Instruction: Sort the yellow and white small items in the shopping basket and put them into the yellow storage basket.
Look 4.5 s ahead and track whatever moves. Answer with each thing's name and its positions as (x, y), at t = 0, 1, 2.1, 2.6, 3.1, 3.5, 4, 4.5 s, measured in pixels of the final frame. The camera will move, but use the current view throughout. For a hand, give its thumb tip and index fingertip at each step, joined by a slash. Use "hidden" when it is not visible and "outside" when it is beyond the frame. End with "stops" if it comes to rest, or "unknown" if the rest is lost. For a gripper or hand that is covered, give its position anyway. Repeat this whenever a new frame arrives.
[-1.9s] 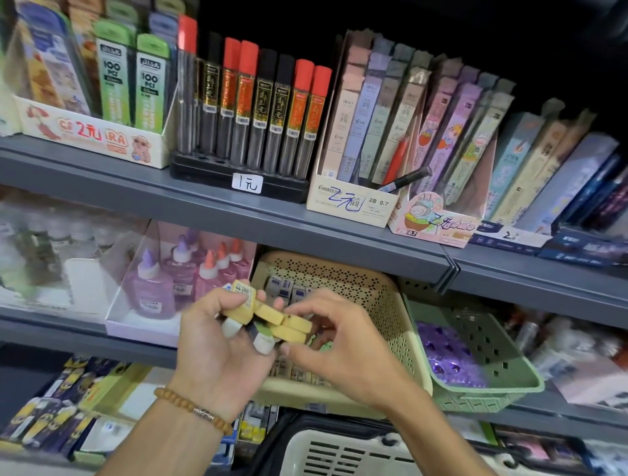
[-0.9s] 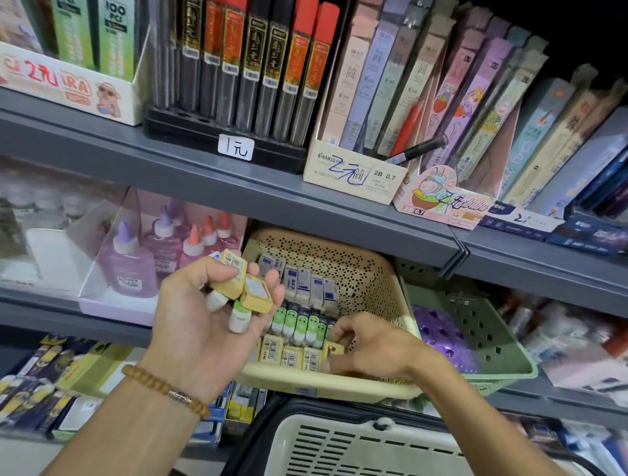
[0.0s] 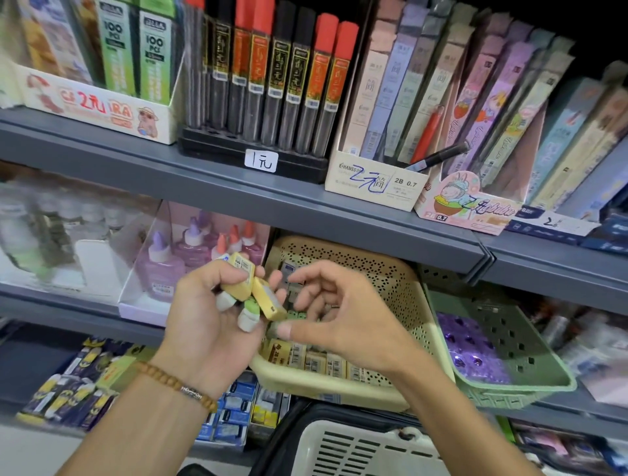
yellow eraser: (239, 276) (274, 288) hidden hidden hidden hidden hidden hidden
white and blue eraser: hidden (252, 271) (275, 284) (345, 294) hidden hidden hidden hidden
green and white eraser: (226, 299) hidden hidden (278, 318) (284, 288) (291, 300) (363, 333) hidden
green and white eraser: (249, 314) (261, 337) (258, 358) (258, 365) (264, 355) (276, 340) (291, 323) (296, 302)
left hand: (251, 277)/(257, 261) (287, 296)/(293, 273) (293, 253)/(310, 266) (294, 280)/(303, 256) (303, 291)/(293, 262) (320, 305)/(307, 264) (292, 325)/(304, 284) (303, 299)/(298, 270)
right hand: (277, 332)/(285, 290) (301, 348)/(298, 346) (317, 304)/(315, 319) (351, 286)/(346, 285) (347, 281)/(340, 284) (295, 282)/(297, 303) (363, 316)/(367, 321) (349, 328)/(348, 321)

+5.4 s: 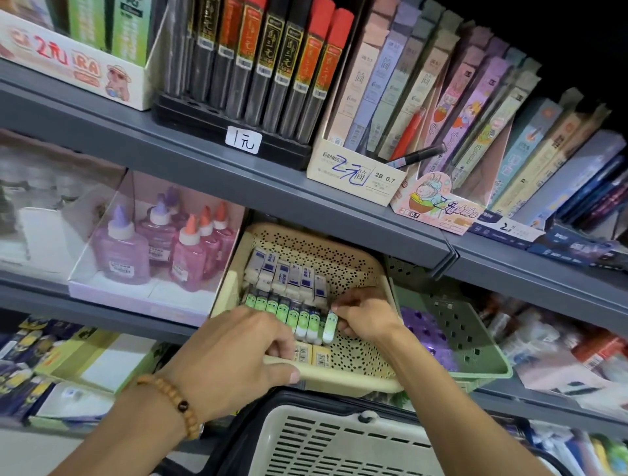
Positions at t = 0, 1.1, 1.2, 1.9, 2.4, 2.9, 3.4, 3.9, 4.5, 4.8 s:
green and white erasers: hidden outside outside outside outside outside outside (465, 438) (276, 297) (253, 295)
green and white eraser: hidden hidden hidden hidden hidden hidden outside (368, 448) (207, 297) (200, 281)
yellow eraser: hidden hidden hidden outside outside outside outside (335, 440) (175, 300) (172, 286)
yellow eraser: hidden hidden hidden hidden hidden hidden outside outside (168, 380) (165, 365)
left hand: (312, 369)/(292, 358) (352, 444)/(363, 420) outside/(363, 459) outside outside outside outside/(353, 470) outside/(355, 412) (234, 339)/(222, 303) (223, 319)/(216, 267)
right hand: (333, 308)/(331, 309) (434, 371)/(418, 376) (441, 412)/(431, 421) outside outside outside outside (455, 439)/(448, 420) (279, 289)/(288, 276) (259, 287)/(267, 265)

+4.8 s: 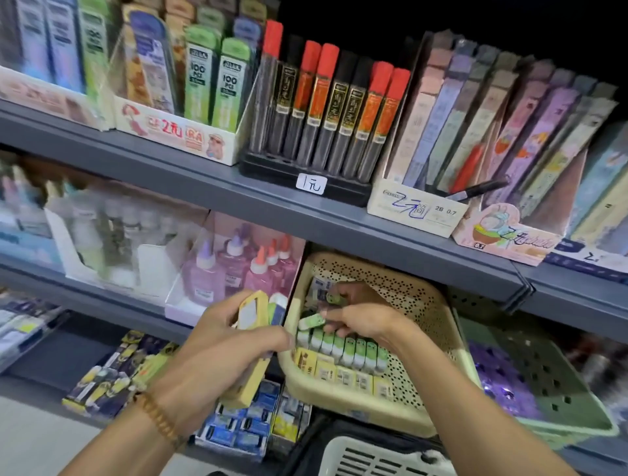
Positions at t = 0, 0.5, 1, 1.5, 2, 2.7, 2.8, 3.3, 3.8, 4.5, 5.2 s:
green and white erasers: (313, 321) (340, 332) (319, 325) (321, 336) (315, 330) (332, 338) (332, 338) (332, 338) hidden hidden hidden
green and white eraser: (277, 309) (291, 316) (289, 311) (282, 306) (287, 308) (370, 319) (365, 323) (346, 338) (342, 344) hidden hidden
yellow eraser: (252, 312) (265, 318) (265, 313) (259, 308) (262, 310) (285, 310) (288, 308) (283, 302) (295, 313) (387, 369) (385, 388)
yellow eraser: (247, 383) (259, 389) (260, 385) (256, 380) (256, 379) (275, 376) (278, 375) (276, 366) (281, 367) (287, 369) (301, 338)
yellow eraser: hidden hidden hidden hidden hidden hidden hidden hidden hidden (299, 312) (287, 295)
left hand: (296, 345)/(286, 295) (313, 347)/(294, 312) (307, 343)/(290, 332) (305, 340)/(289, 323) (307, 333)/(289, 322) (327, 347)/(312, 319) (328, 348)/(315, 317) (332, 328)/(310, 312) (339, 343)/(311, 314) (326, 320)/(326, 296) (309, 291)/(307, 270)
right hand: (319, 314)/(325, 292) (339, 342)/(361, 360) (338, 339)/(337, 318) (322, 346)/(308, 317) (315, 339)/(320, 314) (359, 301)/(350, 300) (353, 320)/(356, 313) (347, 327)/(354, 319) (329, 288)/(328, 303) (385, 363)/(386, 364) (384, 377)/(382, 380)

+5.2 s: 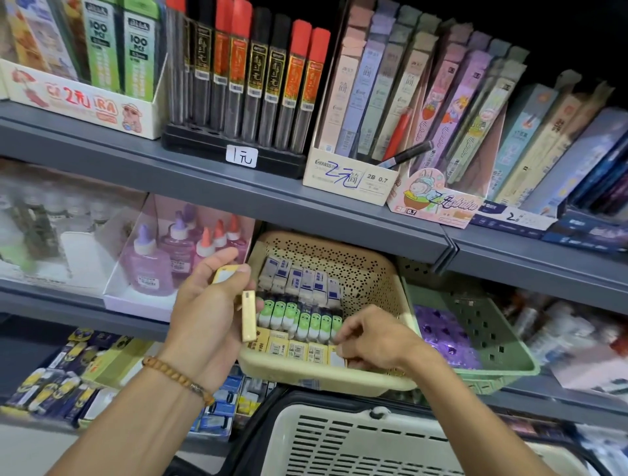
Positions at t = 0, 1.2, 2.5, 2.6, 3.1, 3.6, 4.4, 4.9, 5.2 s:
yellow eraser: (248, 316) (261, 338) hidden hidden hidden hidden hidden hidden hidden
yellow eraser: (228, 274) (229, 286) (281, 318) (298, 319) hidden hidden hidden hidden hidden
left hand: (251, 268)/(247, 247) (253, 299)/(249, 264) (283, 315)/(287, 308) (276, 310)/(282, 300) (256, 318)/(269, 309) outside outside outside outside
right hand: (336, 347)/(334, 349) (271, 310)/(262, 317) (283, 301)/(277, 302) (301, 303)/(294, 305) (329, 314)/(322, 322) (423, 475)/outside outside outside outside

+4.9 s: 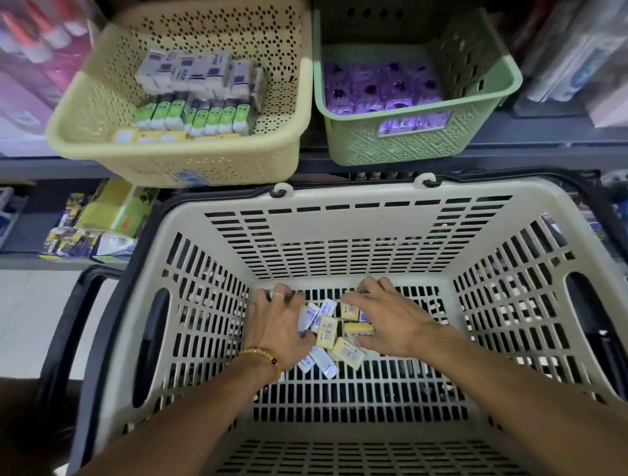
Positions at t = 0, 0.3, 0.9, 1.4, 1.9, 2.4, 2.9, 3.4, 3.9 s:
yellow eraser: (351, 310) (352, 312) (355, 287) (223, 301) (84, 188) (53, 55) (176, 57) (194, 137) hidden
green and white eraser: hidden hidden hidden hidden hidden hidden (60, 105) (8, 65) (84, 3)
white and blue eraser: hidden hidden hidden hidden hidden (88, 127) (30, 119) outside outside
yellow eraser: hidden hidden (318, 313) (213, 260) (140, 208) (61, 150) (1, 146) outside outside
yellow eraser: hidden hidden hidden hidden hidden (112, 164) (57, 156) (6, 121) outside
white and blue eraser: hidden hidden (302, 285) (246, 260) (165, 225) (39, 170) outside outside outside
green and white eraser: hidden hidden hidden hidden hidden (116, 199) (65, 194) (11, 153) outside
left hand: (311, 325)/(299, 289) (311, 324)/(311, 289) (304, 278)/(326, 279) (215, 222)/(263, 220) (29, 119)/(103, 103) (10, 95)/(95, 86) outside/(31, 72) outside outside
right hand: (350, 337)/(336, 291) (351, 334)/(332, 295) (347, 316)/(340, 271) (218, 305)/(218, 264) (73, 159)/(98, 175) (39, 14)/(81, 56) (172, 19)/(174, 29) (197, 133)/(178, 134) (79, 13)/(92, 16)

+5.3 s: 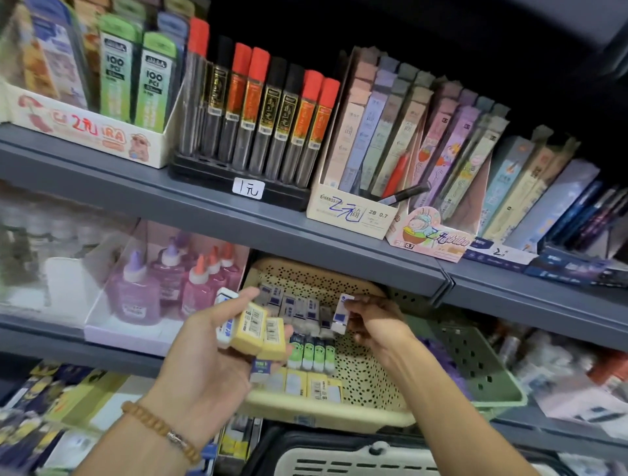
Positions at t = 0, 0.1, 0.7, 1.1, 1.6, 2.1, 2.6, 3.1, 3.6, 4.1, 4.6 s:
yellow eraser: (250, 328) (241, 325) (255, 326) (275, 303) (256, 364) (255, 366) stops
yellow eraser: (273, 338) (265, 334) (278, 340) (294, 316) (279, 367) (278, 370) stops
white and blue eraser: (226, 317) (216, 315) (228, 317) (235, 306) (181, 302) (203, 295) (222, 291) (219, 288) (233, 295) (225, 294) (238, 300)
green and white eraser: (261, 369) (253, 366) (267, 369) (272, 351) (218, 342) (252, 320) (308, 300) (307, 350) stops
yellow eraser: hidden hidden hidden (256, 329) (207, 316) (231, 304) (249, 308) (252, 308) (263, 312) (255, 314) (269, 319)
green and white eraser: hidden hidden hidden hidden hidden hidden hidden (270, 317) (282, 325) (337, 345) hidden
left hand: (259, 304)/(269, 288) (247, 302)/(259, 282) (261, 304)/(270, 284) (266, 294)/(276, 284) (214, 291)/(233, 273) (244, 299)/(246, 274) (262, 304)/(261, 287) (256, 296)/(277, 300) (271, 301)/(282, 305) (259, 300)/(261, 302) (270, 303)/(278, 304)
right hand: (345, 308)/(345, 304) (341, 306)/(339, 303) (272, 324)/(274, 296) (271, 335)/(274, 300) (261, 388)/(260, 350) (249, 335)/(257, 349) (310, 316)/(312, 311) (315, 338)/(315, 334) (280, 331)/(285, 325) (348, 354)/(346, 349) (319, 340)/(321, 347)

